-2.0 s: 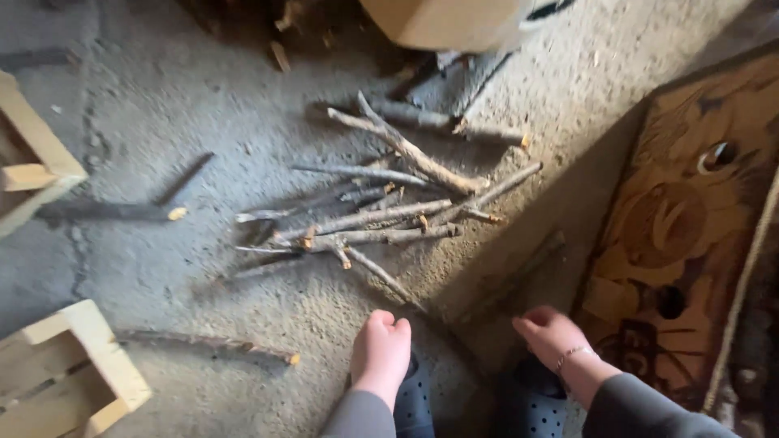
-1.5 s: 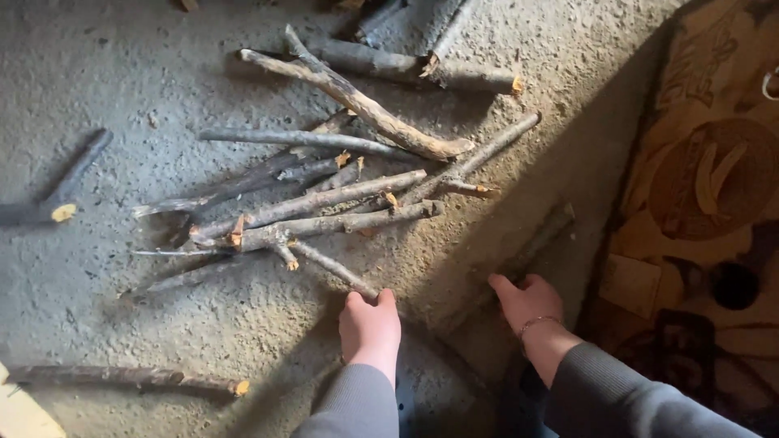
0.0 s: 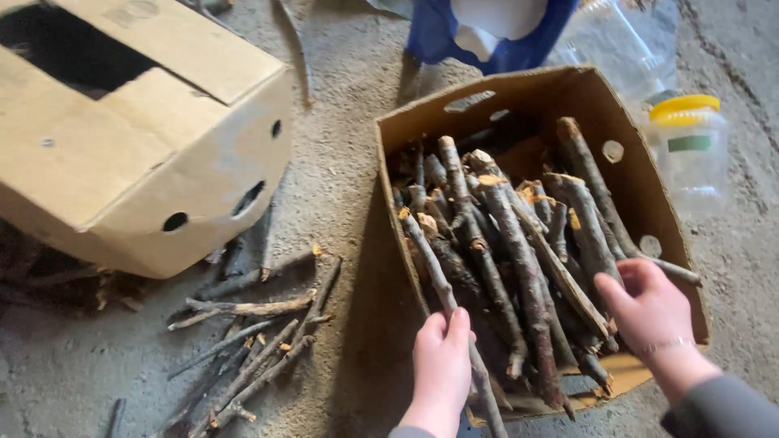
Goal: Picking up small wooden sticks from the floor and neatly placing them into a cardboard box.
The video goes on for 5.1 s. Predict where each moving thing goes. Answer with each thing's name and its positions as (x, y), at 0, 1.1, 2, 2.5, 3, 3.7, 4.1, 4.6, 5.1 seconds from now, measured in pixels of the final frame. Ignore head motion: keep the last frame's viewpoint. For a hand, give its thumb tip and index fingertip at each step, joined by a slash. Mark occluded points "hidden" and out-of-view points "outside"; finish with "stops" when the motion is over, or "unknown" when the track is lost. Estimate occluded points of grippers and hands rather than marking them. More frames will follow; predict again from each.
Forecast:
slender gray stick: (450, 310) (428, 281) stops
short gray knobby stick: (593, 237) (578, 227) stops
reddish-brown rough stick: outside outside outside outside outside outside (265, 417) (535, 245) (569, 242)
long gray stick with thin twig: (244, 373) (244, 373) (244, 373) (233, 386) (259, 408) (244, 381) stops
bent stick with pale broken end: (197, 386) (197, 386) (197, 386) (182, 394) (224, 392) stops
left hand: (459, 312)/(468, 333) (457, 335)/(457, 309) outside outside (314, 427)/(306, 430) outside unknown
right hand: (597, 278)/(611, 272) (493, 377)/(475, 343) (321, 398)/(316, 373) (246, 382)/(234, 351) (283, 403)/(269, 373) outside outside/(363, 417) (598, 329)/(590, 317) (616, 302)/(607, 295)

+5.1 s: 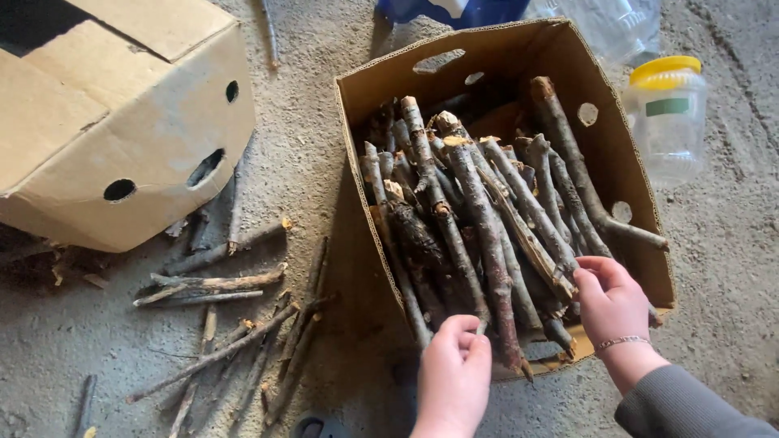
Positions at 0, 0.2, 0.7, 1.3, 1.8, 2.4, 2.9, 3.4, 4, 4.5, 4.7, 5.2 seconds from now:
thick gray stick with side branch: (309, 298) (309, 298) (309, 298) (309, 298) (313, 303) (318, 318) (362, 282) (480, 222) (543, 202) (539, 215) (531, 215) (533, 206)
dark stick with short stub: (292, 371) (292, 371) (292, 371) (292, 371) (326, 344) (330, 351) (369, 336) (554, 258) (547, 180) (547, 180) (547, 180) hidden
left hand: (479, 338)/(481, 325) (436, 347)/(441, 332) (309, 403)/(317, 388) (299, 350)/(294, 332) (307, 357)/(312, 356) (305, 407)/(309, 384) (338, 398)/(335, 367) (495, 313)/(473, 298) (575, 293)/(567, 287) (583, 335)/(575, 327) (499, 346)/(510, 333) (326, 389)/(340, 376)
right hand: (580, 273)/(572, 267) (581, 274)/(580, 262) (341, 398)/(333, 387) (318, 346)/(331, 342) (311, 342)/(318, 340) (322, 337)/(320, 346) (368, 344)/(362, 347) (534, 255)/(538, 273) (560, 217)/(547, 200) (558, 250)/(591, 195) (567, 241)/(595, 191) (389, 387)/(377, 378)

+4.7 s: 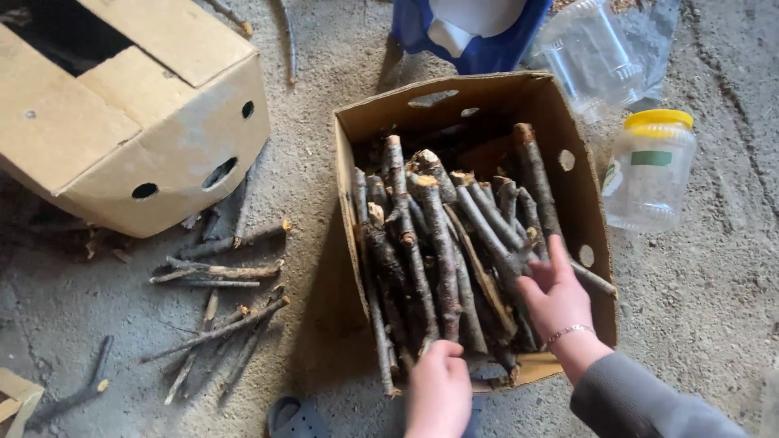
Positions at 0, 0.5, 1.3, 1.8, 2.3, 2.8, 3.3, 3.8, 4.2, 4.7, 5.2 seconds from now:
long gray stick with thin twig: (217, 332) (217, 332) (217, 332) (229, 323) (252, 327) (312, 280) (371, 246) (440, 245) (433, 252) (452, 250) hidden
bent stick with pale broken end: (196, 344) (196, 344) (196, 344) (213, 316) (232, 321) (289, 297) (451, 249) (472, 246) (462, 248) hidden hidden
left hand: (448, 363)/(462, 352) (299, 378)/(313, 368) (212, 346)/(205, 330) (202, 346)/(208, 327) (228, 358)/(230, 336) (308, 353)/(305, 336) (397, 321)/(390, 310) (460, 319)/(429, 299) (428, 362)/(427, 328) (255, 370)/(266, 371) (232, 362)/(223, 345)
right hand: (521, 278)/(556, 235) (349, 384)/(341, 374) (259, 354)/(274, 349) (263, 328)/(282, 332) (268, 338)/(268, 336) (295, 330)/(292, 331) (449, 278)/(462, 269) (472, 275)/(483, 245) (440, 312)/(432, 292) (304, 374)/(301, 369) (275, 359)/(282, 353)

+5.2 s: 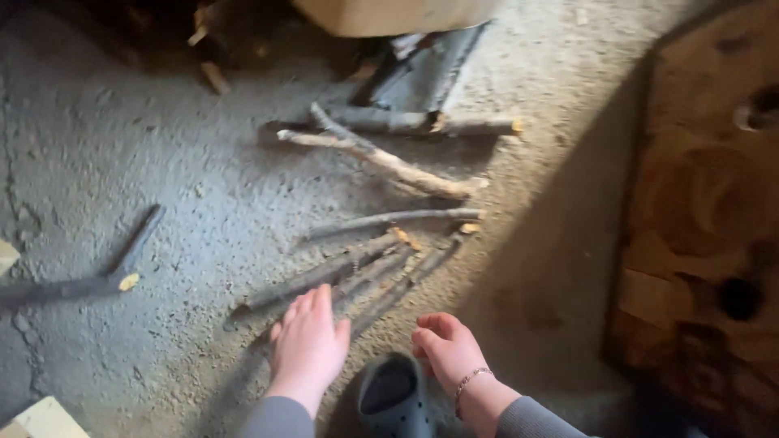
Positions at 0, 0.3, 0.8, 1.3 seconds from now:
brown stick with orange broken tip: (353, 286) (352, 287) (400, 286) (510, 293)
dark slender stick with cut tip: (402, 287) (406, 277) (428, 274) (540, 272)
left hand: (345, 317)/(327, 285) (348, 308)/(340, 294) (387, 313)/(384, 301) (475, 333)/(463, 310)
right hand: (416, 334)/(416, 326) (396, 282)/(399, 292) (414, 287)/(418, 298) (505, 297)/(509, 307)

